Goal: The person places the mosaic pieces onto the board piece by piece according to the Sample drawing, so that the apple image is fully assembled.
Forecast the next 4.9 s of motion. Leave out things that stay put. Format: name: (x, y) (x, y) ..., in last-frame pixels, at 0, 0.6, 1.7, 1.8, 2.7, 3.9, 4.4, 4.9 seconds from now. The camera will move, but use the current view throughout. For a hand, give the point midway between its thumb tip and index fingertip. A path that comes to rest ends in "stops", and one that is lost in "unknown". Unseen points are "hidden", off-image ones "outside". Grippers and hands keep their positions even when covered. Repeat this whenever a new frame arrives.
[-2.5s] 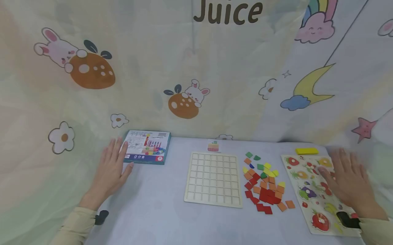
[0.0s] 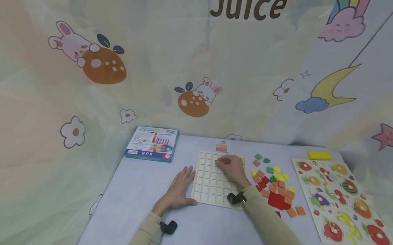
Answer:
green quarter-circle mosaic tile: (273, 180) (273, 180) (273, 180) (273, 180) (273, 180) (270, 168) (246, 159) (227, 157)
right hand: (218, 163) (216, 165) (257, 157) (263, 157) (269, 161) (269, 163) (247, 158) (229, 158)

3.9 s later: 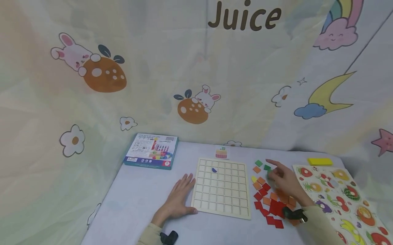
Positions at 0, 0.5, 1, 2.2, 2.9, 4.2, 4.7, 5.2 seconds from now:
green quarter-circle mosaic tile: (270, 174) (245, 165) (227, 163) (221, 164) stops
green square mosaic tile: (259, 163) (259, 163) (259, 163) (259, 163) (259, 163) (256, 163) (252, 160) (234, 162)
right hand: (269, 169) (247, 164) (229, 164) (224, 165) (227, 164) (260, 165) (254, 159) (236, 163)

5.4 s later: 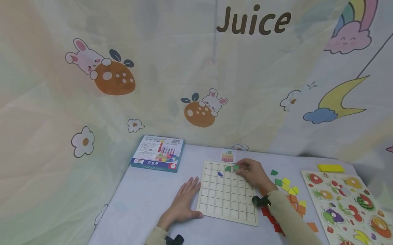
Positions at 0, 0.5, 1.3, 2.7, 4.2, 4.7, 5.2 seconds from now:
green quarter-circle mosaic tile: (274, 173) (274, 173) (274, 173) (275, 172) (248, 169) (235, 175) (234, 175)
right hand: (238, 169) (237, 170) (243, 166) (275, 174) (250, 170) (238, 175) (238, 176)

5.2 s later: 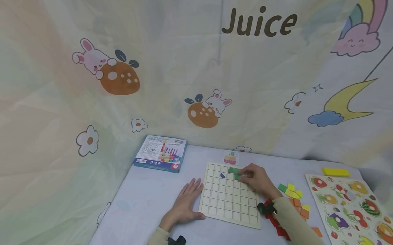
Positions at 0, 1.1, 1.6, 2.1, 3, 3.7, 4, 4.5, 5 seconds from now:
green square mosaic tile: (282, 188) (282, 188) (282, 188) (282, 187) (265, 171) (231, 176) stops
right hand: (240, 177) (242, 178) (255, 174) (282, 187) (266, 172) (235, 177) stops

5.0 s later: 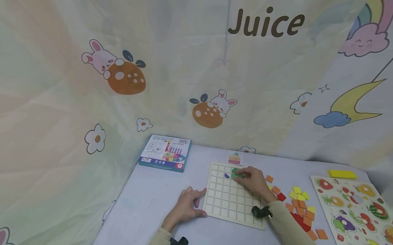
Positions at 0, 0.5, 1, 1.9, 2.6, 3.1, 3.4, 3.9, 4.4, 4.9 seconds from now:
yellow mosaic tile: (269, 188) (269, 188) (268, 187) (256, 176) (222, 176) (213, 178) stops
right hand: (238, 177) (268, 178) (270, 189) (257, 177) (224, 178) (215, 180) (215, 180) (217, 179) (261, 175) (297, 191)

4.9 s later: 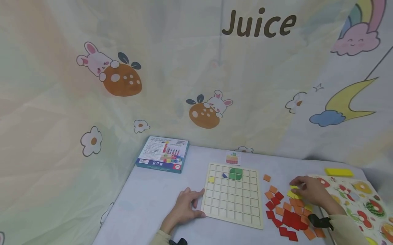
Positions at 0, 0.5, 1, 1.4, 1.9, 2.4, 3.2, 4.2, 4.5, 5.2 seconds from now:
yellow mosaic tile: (294, 188) (294, 182) (256, 177) (230, 179) (218, 180) stops
yellow mosaic tile: (303, 195) (303, 195) (303, 195) (303, 195) (303, 195) (303, 195) (303, 195) (302, 194) (291, 184) (229, 180)
right hand: (294, 189) (292, 181) (257, 179) (233, 181) (220, 183) (221, 182) (259, 178) (304, 194) (293, 183) (232, 180)

